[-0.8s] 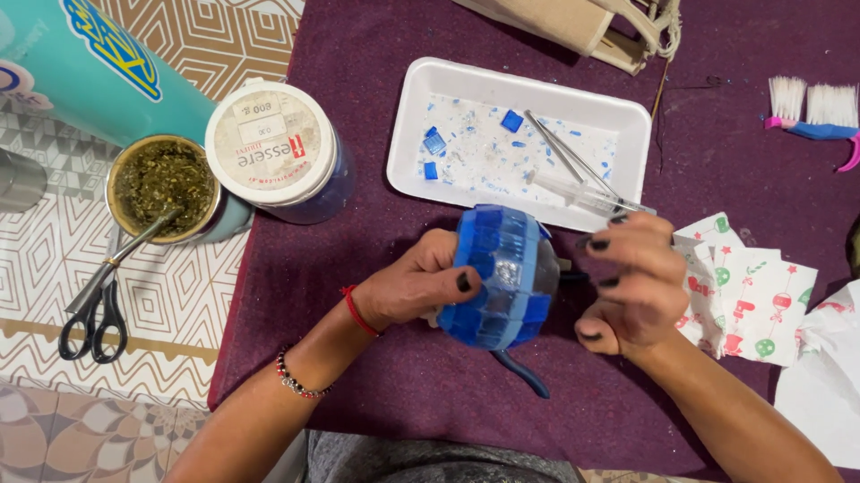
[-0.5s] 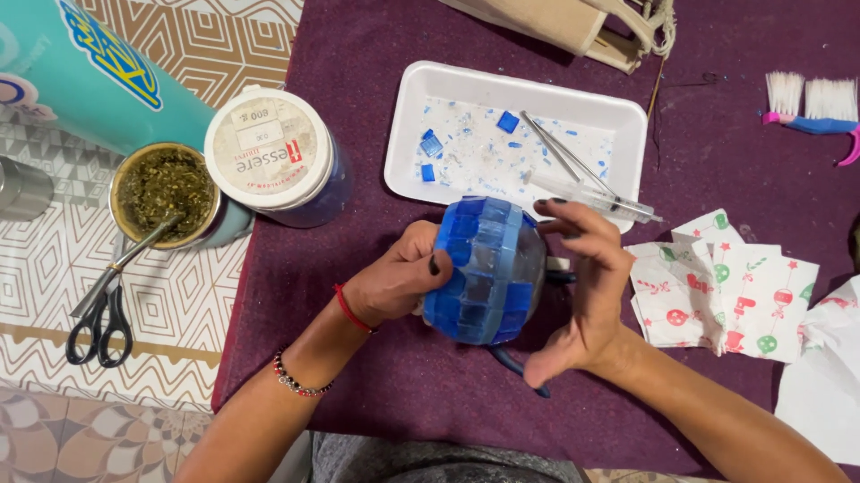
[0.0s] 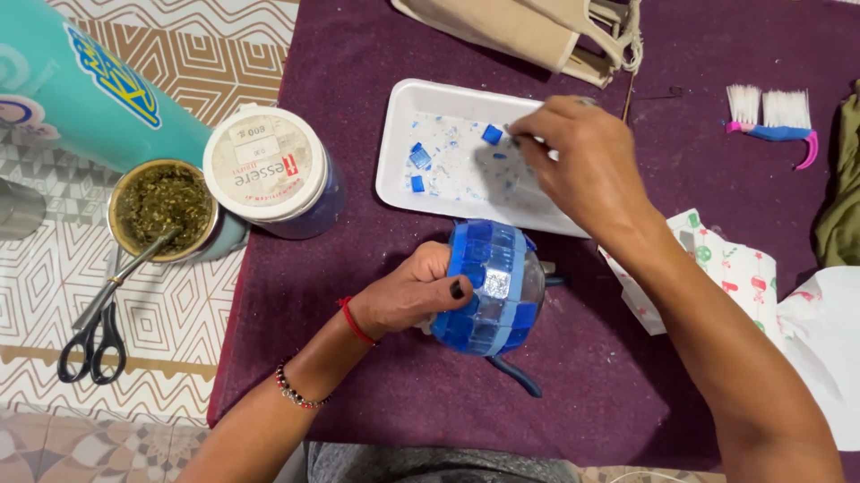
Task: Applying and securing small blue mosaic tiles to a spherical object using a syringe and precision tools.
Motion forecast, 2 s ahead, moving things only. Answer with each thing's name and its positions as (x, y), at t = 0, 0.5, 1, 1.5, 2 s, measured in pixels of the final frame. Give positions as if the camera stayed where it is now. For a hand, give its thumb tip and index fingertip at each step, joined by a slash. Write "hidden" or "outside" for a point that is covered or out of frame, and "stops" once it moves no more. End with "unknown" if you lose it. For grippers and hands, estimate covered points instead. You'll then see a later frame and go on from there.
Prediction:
blue mosaic-covered glass sphere: (488, 287) (474, 264) (469, 272) stops
small dark blue square tile: (492, 134) (493, 126) (495, 119) (539, 257) (512, 264)
left hand: (474, 290)/(451, 324) (452, 239)/(435, 285) (444, 247)/(416, 293) (445, 267)/(436, 301) (442, 262)/(440, 295)
right hand: (525, 139)/(517, 135) (494, 142)/(493, 135) (510, 120)/(498, 115) (558, 271)/(553, 264) (532, 278)/(523, 276)

